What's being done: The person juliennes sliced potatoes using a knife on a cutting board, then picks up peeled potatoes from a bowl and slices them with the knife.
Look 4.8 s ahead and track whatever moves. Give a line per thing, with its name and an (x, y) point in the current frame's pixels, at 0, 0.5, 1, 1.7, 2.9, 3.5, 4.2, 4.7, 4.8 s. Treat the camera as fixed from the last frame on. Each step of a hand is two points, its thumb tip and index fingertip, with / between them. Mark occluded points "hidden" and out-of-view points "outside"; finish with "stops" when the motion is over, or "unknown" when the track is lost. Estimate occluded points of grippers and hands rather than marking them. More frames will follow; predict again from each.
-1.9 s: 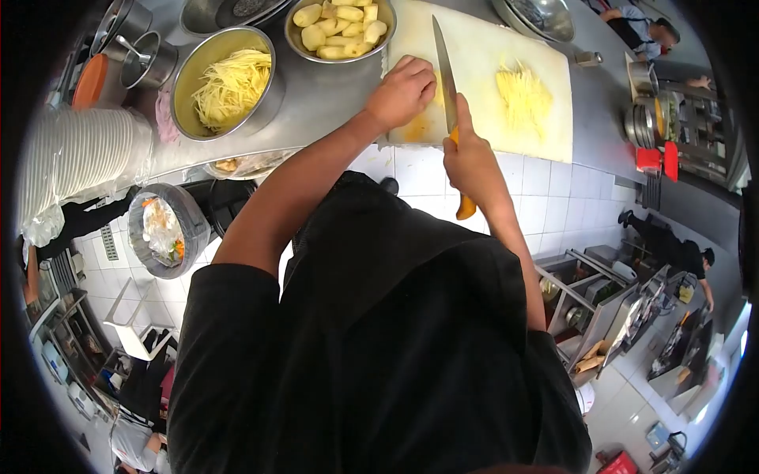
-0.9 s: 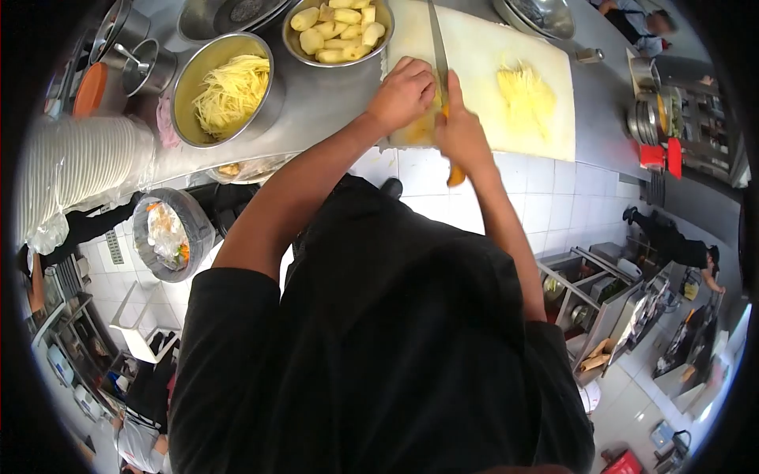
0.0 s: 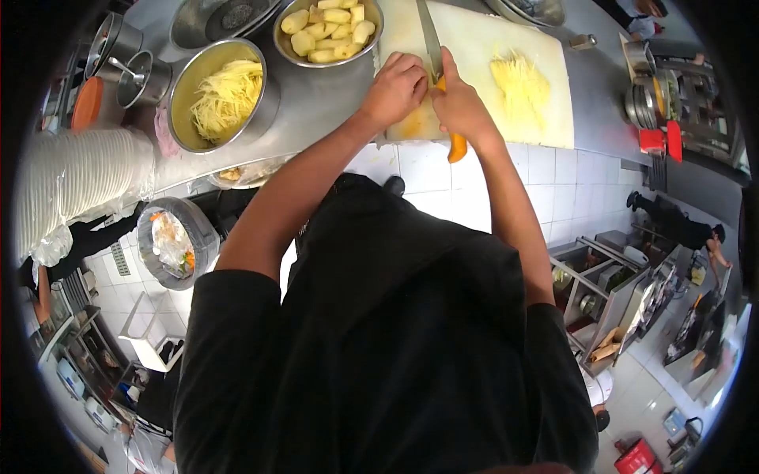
knife with orange handle: (436, 65) (440, 103) (440, 101) (438, 100) (437, 88) (435, 81) (437, 80) (428, 66) (431, 64)
right hand: (437, 93)/(448, 56) (440, 133)/(453, 89) (443, 126)/(453, 83) (441, 126)/(451, 83) (441, 120)/(449, 76) (442, 109)/(448, 67) (443, 105)/(448, 62) (431, 96)/(441, 54) (436, 88)/(444, 48)

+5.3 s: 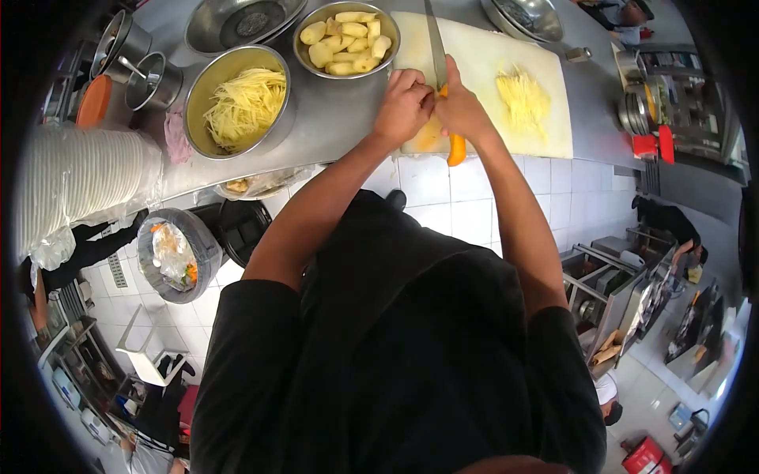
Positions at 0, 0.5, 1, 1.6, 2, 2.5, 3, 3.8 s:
knife with orange handle: (440, 71) (440, 70) (439, 73) (439, 75) (444, 113) (512, 117) (548, 120) (545, 114)
bunch of thin potato slices: (437, 103) (435, 104) (433, 102) (430, 100) (426, 107) (507, 100) hidden hidden
left hand: (430, 96)/(431, 94) (428, 95)/(431, 90) (427, 93)/(430, 88) (422, 91)/(426, 88) (418, 86)/(421, 80) (462, 119)/(461, 109) (546, 122)/(550, 117) (544, 109)/(543, 102)
right hand: (442, 103)/(451, 64) (444, 102)/(454, 63) (439, 101)/(451, 63) (440, 103)/(451, 64) (442, 145)/(456, 101) (508, 133)/(521, 100) (549, 144)/(543, 126) (547, 149)/(557, 134)

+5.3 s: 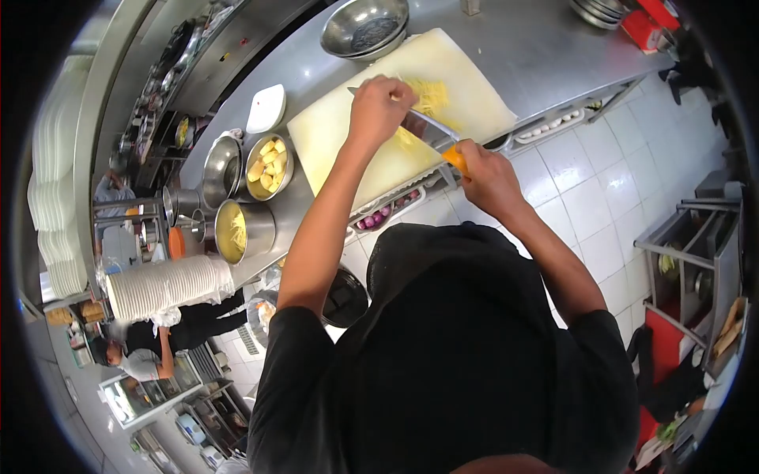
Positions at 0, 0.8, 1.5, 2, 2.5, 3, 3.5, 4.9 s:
knife with orange handle: (433, 133) (395, 166) (365, 189) (372, 216) (363, 194) (386, 168) (394, 169) (414, 185)
peeled potato piece: hidden hidden hidden hidden hidden hidden (244, 192) (340, 166)
left hand: (414, 102)/(408, 97) (335, 164)/(335, 160) (231, 188)/(226, 179) (270, 149)/(271, 148) (287, 172)/(284, 165) (282, 176)/(275, 168) (247, 193)/(240, 190) (326, 161)/(316, 156)
right hand: (469, 168)/(465, 153) (416, 197)/(408, 168) (375, 219)/(376, 195) (380, 250)/(383, 224) (374, 229)/(374, 201) (405, 199)/(398, 172) (411, 195)/(406, 170) (429, 214)/(429, 189)

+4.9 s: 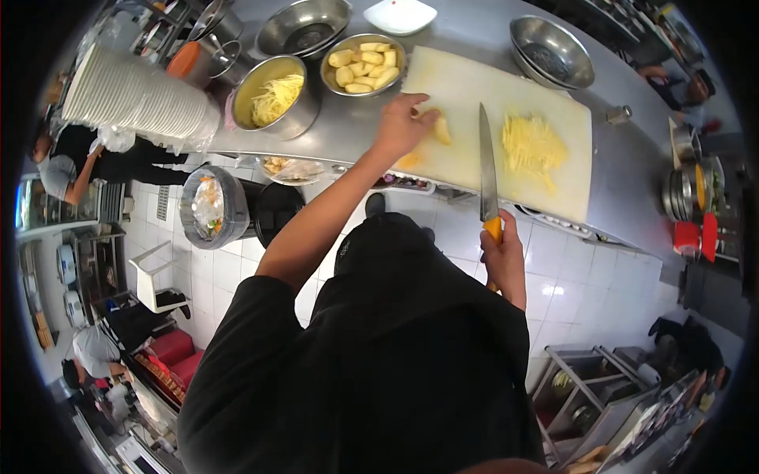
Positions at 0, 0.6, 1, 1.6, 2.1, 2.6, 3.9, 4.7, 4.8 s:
knife with orange handle: (490, 201) (488, 203) (494, 206) (587, 182) (582, 202) (547, 220) (486, 198) stops
peeled potato piece: (440, 128) (443, 127) (438, 119) (450, 122) stops
left hand: (436, 114)/(426, 99) (450, 142)/(445, 114) (444, 135)/(437, 111) (452, 138)/(448, 114) (448, 131)/(449, 112) (449, 132)/(467, 131) (431, 115)/(432, 111) (203, 212)/(202, 205) (194, 214)/(179, 202)
right hand: (485, 234)/(496, 214) (483, 231)/(492, 217) (489, 238)/(498, 222) (577, 212)/(587, 195) (568, 221)/(577, 215) (525, 237)/(530, 240) (479, 222)/(485, 221) (482, 227)/(484, 227) (483, 227)/(485, 226)

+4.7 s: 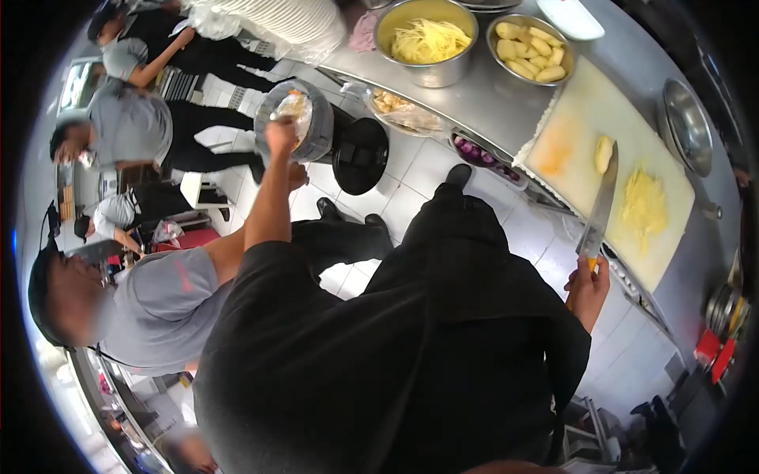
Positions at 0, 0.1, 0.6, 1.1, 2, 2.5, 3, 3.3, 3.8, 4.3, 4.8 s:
knife with orange handle: (593, 235) (592, 235) (586, 244) (581, 251) (586, 238) (582, 226) (582, 229) (590, 238) (588, 228) (586, 205) (594, 221)
left hand: (291, 125)/(291, 118) (277, 124)/(263, 108) (593, 184)/(598, 174) (591, 146)/(597, 136) stops
right hand: (581, 256)/(581, 256) (581, 257)/(582, 255) (574, 265)/(580, 257) (562, 276)/(574, 269) (573, 264)/(587, 246) (571, 246)/(584, 234) (571, 252)/(588, 234) (573, 269)/(599, 240) (567, 275)/(592, 238) (564, 241)/(590, 209) (574, 258)/(601, 226)

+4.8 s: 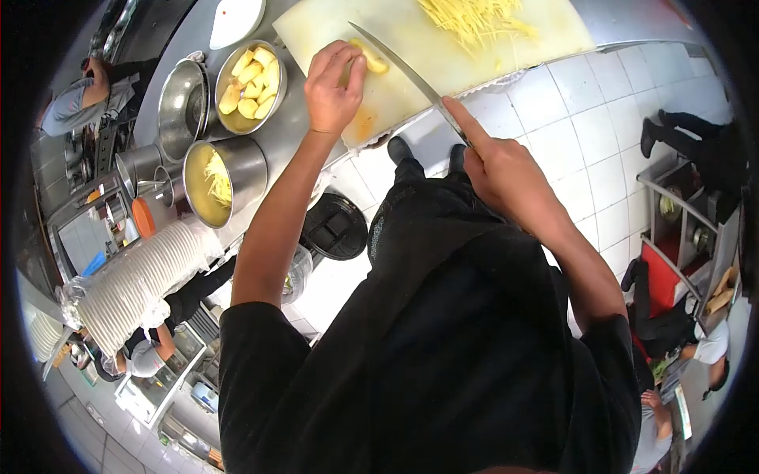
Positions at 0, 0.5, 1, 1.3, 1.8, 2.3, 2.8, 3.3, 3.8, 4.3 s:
knife with orange handle: (441, 107) (438, 110) (438, 102) (437, 105) (434, 105) (419, 90) (426, 99) (419, 95) (395, 69) (419, 94)
right hand: (474, 156)/(453, 99) (475, 161)/(453, 104) (475, 161)/(450, 99) (478, 166)/(452, 103) (472, 169)/(447, 107) (448, 139)/(429, 82) (466, 159)/(445, 100) (456, 156)/(433, 96) (425, 125)/(407, 68) (455, 146)/(431, 90)

